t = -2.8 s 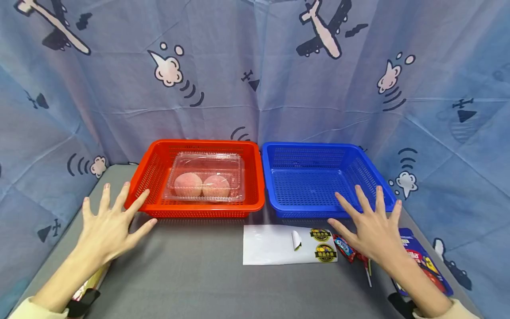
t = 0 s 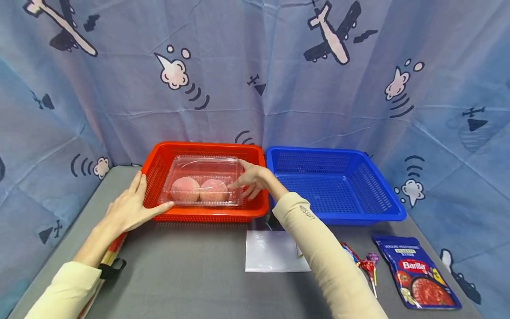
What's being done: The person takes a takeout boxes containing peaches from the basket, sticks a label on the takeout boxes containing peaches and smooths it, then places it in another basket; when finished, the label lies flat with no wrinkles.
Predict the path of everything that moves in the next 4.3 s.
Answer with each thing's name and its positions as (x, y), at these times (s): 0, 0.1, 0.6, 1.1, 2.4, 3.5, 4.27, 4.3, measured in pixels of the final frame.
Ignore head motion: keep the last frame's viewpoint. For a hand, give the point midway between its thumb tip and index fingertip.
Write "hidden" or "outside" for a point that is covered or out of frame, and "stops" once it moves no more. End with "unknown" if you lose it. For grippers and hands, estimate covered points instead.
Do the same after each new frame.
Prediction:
clear plastic takeout box with two peaches: (203, 182) (202, 181) (197, 177) (193, 176) (214, 190) (200, 272) (194, 258) (194, 258)
right hand: (243, 173) (244, 174) (235, 173) (230, 171) (273, 190) (256, 264) (248, 261) (248, 261)

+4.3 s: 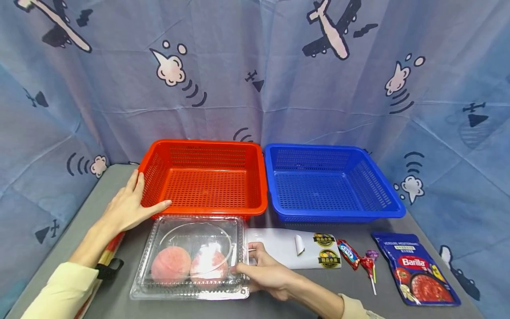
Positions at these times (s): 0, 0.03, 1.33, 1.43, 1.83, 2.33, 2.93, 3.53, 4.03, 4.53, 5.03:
round black and yellow label sticker: (300, 245) (300, 245) (300, 245) (300, 245) (300, 245) (301, 246) (298, 246) (298, 247) (299, 247) (296, 249) (283, 249)
left hand: (165, 185) (165, 185) (174, 222) (176, 228) (180, 242) stops
right hand: (247, 260) (247, 259) (302, 237) (304, 241) (305, 247) (302, 248) (299, 246) (299, 246) (298, 249) (298, 248) (295, 245)

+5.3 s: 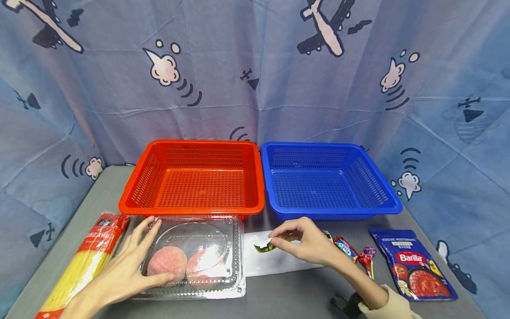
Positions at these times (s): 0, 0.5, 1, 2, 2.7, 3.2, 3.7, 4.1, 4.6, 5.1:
round black and yellow label sticker: (265, 246) (223, 242) (197, 247) (182, 244) (183, 246) (180, 251) stops
right hand: (278, 241) (236, 234) (206, 239) (193, 233) (192, 235) (183, 246) (177, 248) (180, 253) stops

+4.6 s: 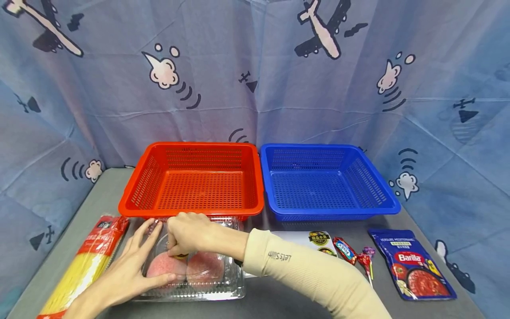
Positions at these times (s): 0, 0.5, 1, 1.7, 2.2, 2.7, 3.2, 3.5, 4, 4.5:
right hand: (180, 256) (179, 256) (183, 253) (188, 251) (191, 250) (194, 250) (199, 251) (204, 253) (216, 256) (213, 261)

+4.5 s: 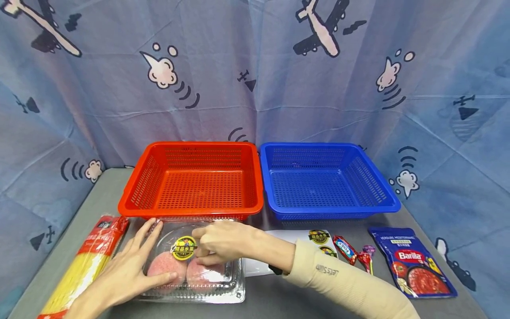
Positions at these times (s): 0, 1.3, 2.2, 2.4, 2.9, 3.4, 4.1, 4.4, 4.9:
left hand: (180, 245) (180, 244) (180, 244) (179, 245) (179, 245) (179, 244) (176, 243) (161, 237) (163, 246)
right hand: (213, 261) (189, 250) (189, 252) (195, 245) (262, 200) (350, 182) (380, 191) stops

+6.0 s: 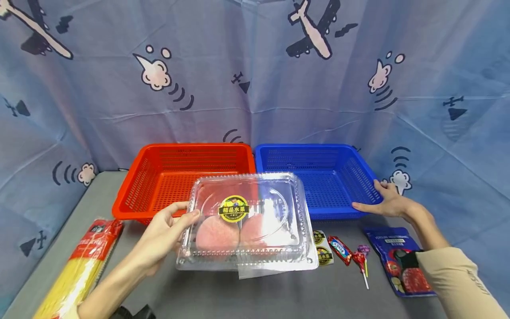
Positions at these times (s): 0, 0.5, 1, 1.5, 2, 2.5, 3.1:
clear plastic takeout box with two peaches: (248, 222) (278, 176) (302, 163) (306, 177) (311, 182) (311, 183) (316, 184)
round black and yellow label sticker: (233, 209) (265, 166) (293, 154) (306, 171) (309, 176) (309, 177) (312, 178)
left hand: (208, 208) (241, 172) (271, 160) (286, 168) (292, 172) (298, 186) (303, 189)

